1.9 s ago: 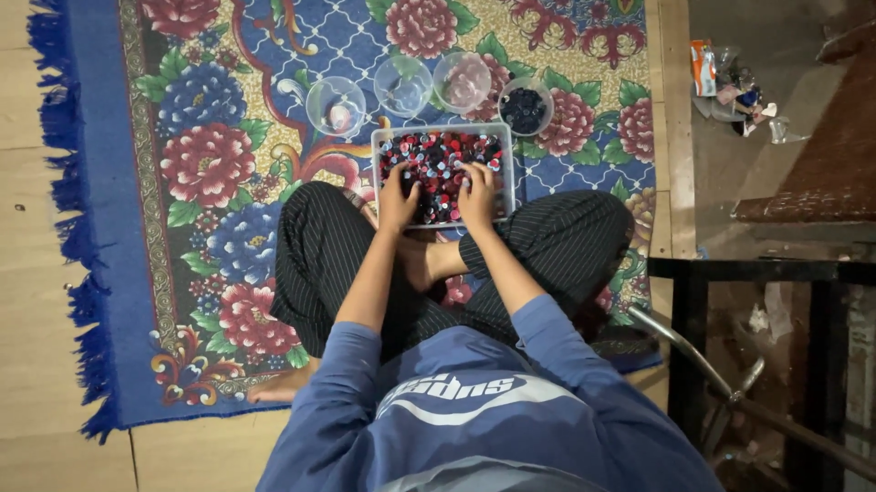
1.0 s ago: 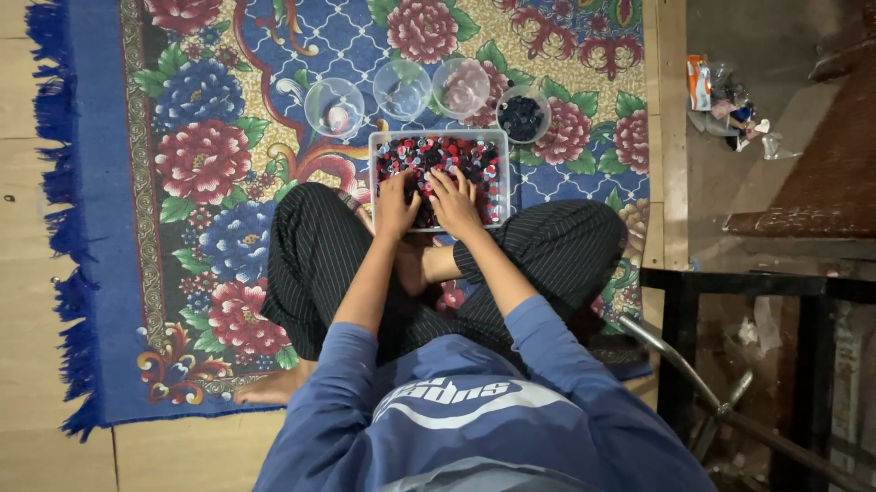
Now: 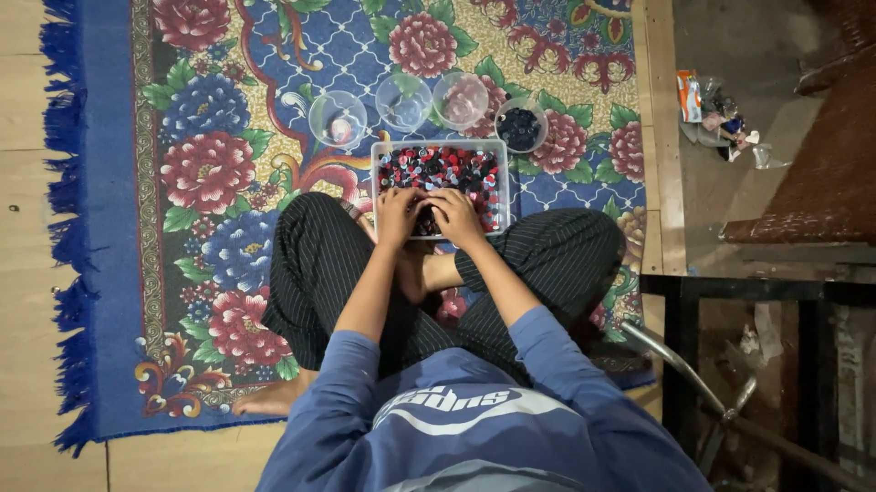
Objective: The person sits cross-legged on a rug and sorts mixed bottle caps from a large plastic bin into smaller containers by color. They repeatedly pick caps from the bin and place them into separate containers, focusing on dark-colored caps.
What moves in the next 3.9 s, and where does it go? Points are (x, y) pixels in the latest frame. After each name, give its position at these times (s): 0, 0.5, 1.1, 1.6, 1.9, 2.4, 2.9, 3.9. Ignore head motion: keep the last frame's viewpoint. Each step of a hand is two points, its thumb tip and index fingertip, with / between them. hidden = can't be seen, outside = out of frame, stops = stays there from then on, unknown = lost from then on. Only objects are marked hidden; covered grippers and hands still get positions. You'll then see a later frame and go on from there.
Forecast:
small dark cap: hidden (430, 205) (442, 199) (447, 192) (484, 168) hidden hidden hidden
left hand: (428, 201)/(426, 196) (435, 207)/(431, 201) (436, 207)/(432, 204) (435, 203)/(429, 201) (435, 201)/(429, 201) (421, 193)/(408, 174) (422, 198)/(411, 180) (428, 201)/(423, 188)
right hand: (433, 208)/(426, 201) (433, 205)/(434, 207) (439, 200)/(440, 196) (447, 192)/(446, 188) (484, 170)/(483, 165) (456, 171)/(457, 160) (437, 179)/(439, 170) (449, 190)/(447, 180)

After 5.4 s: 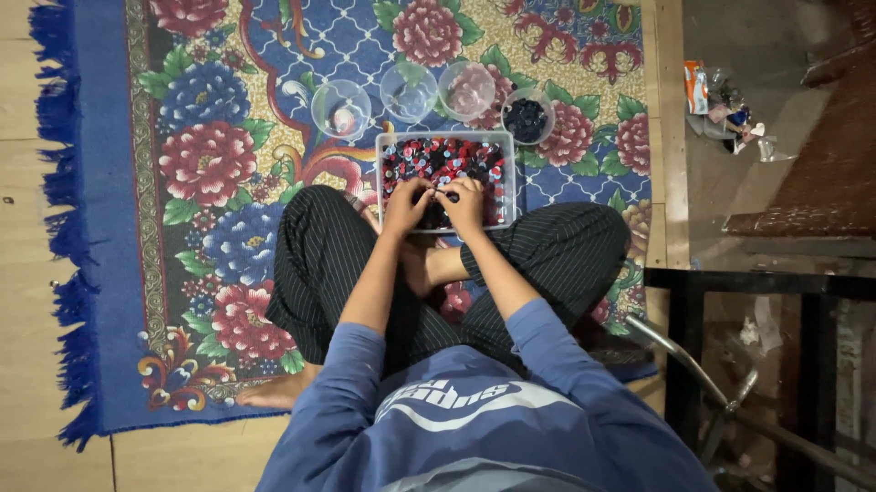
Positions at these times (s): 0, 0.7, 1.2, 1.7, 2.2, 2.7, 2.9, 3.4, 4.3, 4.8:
small dark cap: (452, 197) (491, 148) hidden hidden hidden hidden hidden hidden hidden hidden
small dark cap: hidden hidden hidden (432, 193) (445, 191) (526, 122) hidden hidden hidden hidden
left hand: (433, 191)/(432, 185) (429, 184)/(428, 178) (429, 186)/(427, 180) (435, 195)/(433, 186) (437, 191)/(434, 191) (435, 192)/(433, 189) (436, 192)/(433, 189) (435, 197)/(415, 167) (444, 223)/(430, 183) (421, 180)/(416, 159)
right hand: (436, 194)/(441, 189) (495, 151)/(491, 139) (458, 168)/(464, 151) (434, 194)/(434, 187) (441, 190)/(442, 186) (526, 125)/(529, 117) (526, 142)/(530, 139) (502, 145)/(515, 121) (447, 227)/(463, 201) (472, 183)/(473, 169)

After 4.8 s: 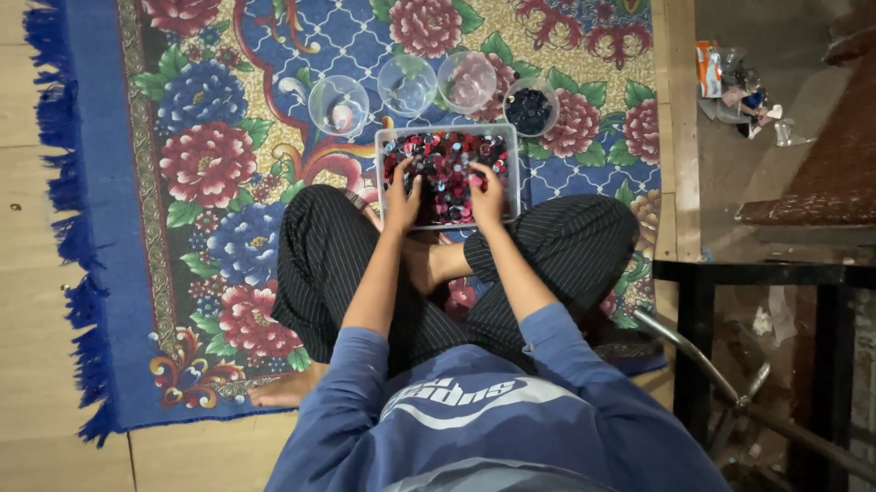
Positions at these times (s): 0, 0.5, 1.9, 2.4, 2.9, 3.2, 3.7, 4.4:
small dark cap: hidden hidden (442, 185) (473, 166) hidden hidden hidden hidden
small dark cap: hidden hidden hidden hidden hidden (438, 183) (457, 177) (468, 172)
left hand: (418, 175)/(412, 153) (428, 186)/(418, 167) (437, 187)/(438, 182) (430, 188)/(426, 183) (433, 188)/(427, 183) (437, 187)/(438, 180) (435, 194)/(434, 185) (425, 175)/(426, 171)
right hand: (471, 176)/(471, 161) (451, 186)/(453, 169) (442, 187)/(447, 182) (477, 169)/(472, 162) (488, 133)/(504, 117) (440, 181)/(439, 177) (458, 174)/(458, 171) (472, 172)/(470, 167)

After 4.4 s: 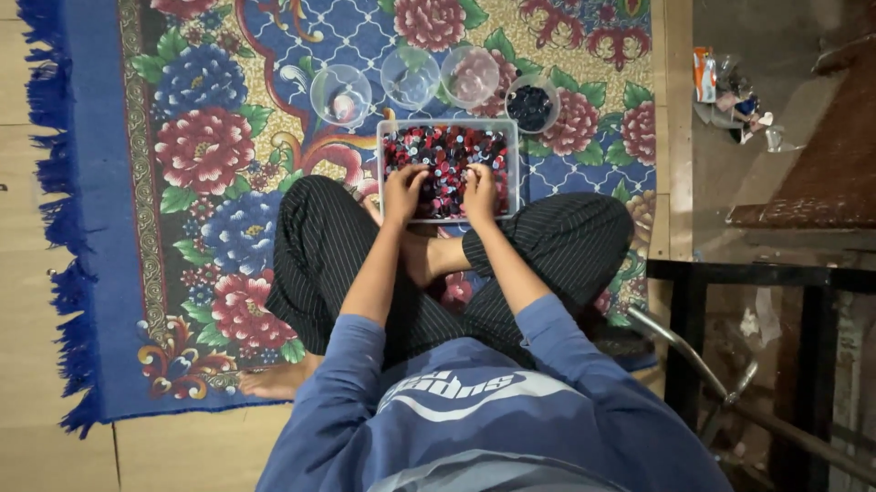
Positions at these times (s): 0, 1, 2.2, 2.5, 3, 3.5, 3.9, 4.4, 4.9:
small dark cap: hidden hidden (446, 182) (446, 182) (466, 172) (532, 108) hidden hidden hidden
left hand: (427, 171)/(428, 167) (431, 181)/(433, 174) (433, 168)/(432, 161) (422, 169)/(420, 165) (430, 184)/(429, 177) (430, 189)/(427, 180) (434, 189)/(432, 186) (442, 193)/(443, 180) (431, 175)/(430, 169)
right hand: (472, 170)/(471, 165) (523, 118)/(542, 100) (447, 184)/(444, 179) (448, 185)/(444, 179) (463, 172)/(464, 166) (525, 113)/(537, 101) (438, 191)/(438, 182) (446, 187)/(447, 181) (452, 181)/(455, 178)

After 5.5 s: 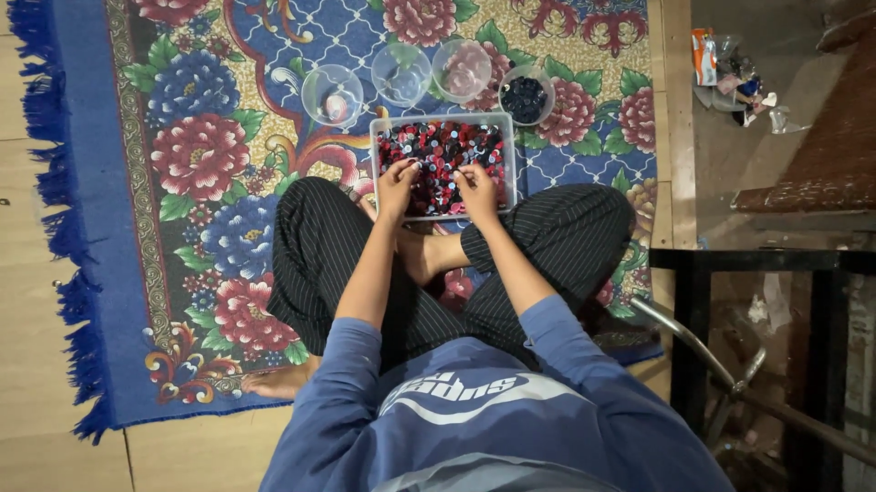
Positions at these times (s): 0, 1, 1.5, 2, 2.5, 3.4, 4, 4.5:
small dark cap: (457, 171) (517, 105) hidden hidden hidden hidden hidden hidden
small dark cap: hidden hidden (434, 180) (455, 169) (523, 106) hidden hidden hidden
left hand: (418, 165)/(415, 157) (437, 175)/(426, 170) (435, 185)/(429, 175) (428, 174)/(428, 166) stops
right hand: (458, 172)/(460, 168) (506, 109)/(525, 94) (434, 177)/(435, 176) (455, 167)/(456, 164) (518, 112)/(523, 103) (449, 166)/(449, 162) (448, 169)/(449, 159) (454, 169)/(458, 161)

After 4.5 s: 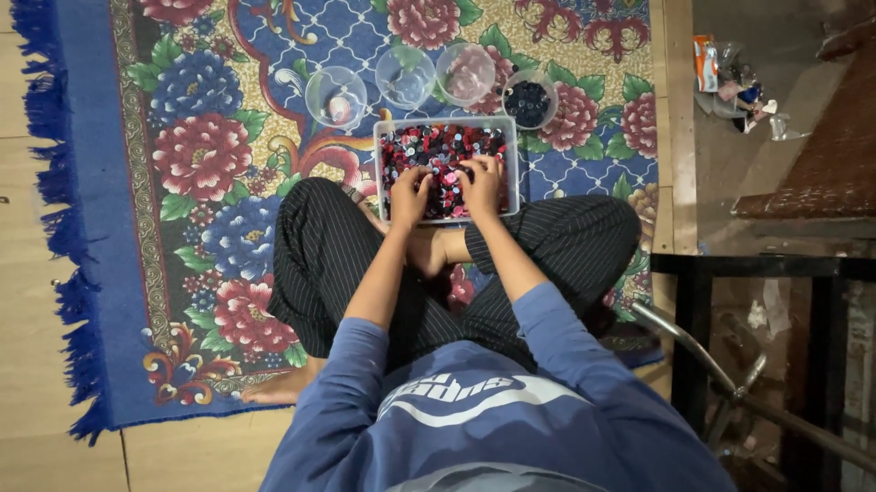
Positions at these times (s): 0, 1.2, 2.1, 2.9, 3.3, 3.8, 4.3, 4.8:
small dark cap: hidden hidden (459, 166) (465, 174) (514, 127) hidden hidden hidden
left hand: (430, 174)/(431, 169) (418, 166)/(419, 162) (447, 154)/(444, 141) (431, 171)/(434, 163) (441, 176)/(438, 170) (435, 175)/(441, 168) (440, 177)/(441, 171) (443, 185)/(444, 178)
right hand: (457, 172)/(462, 164) (453, 159)/(450, 149) (460, 173)/(456, 161) (464, 175)/(462, 169) (511, 134)/(510, 128) (438, 181)/(437, 166) (448, 174)/(450, 158) (446, 177)/(445, 173)

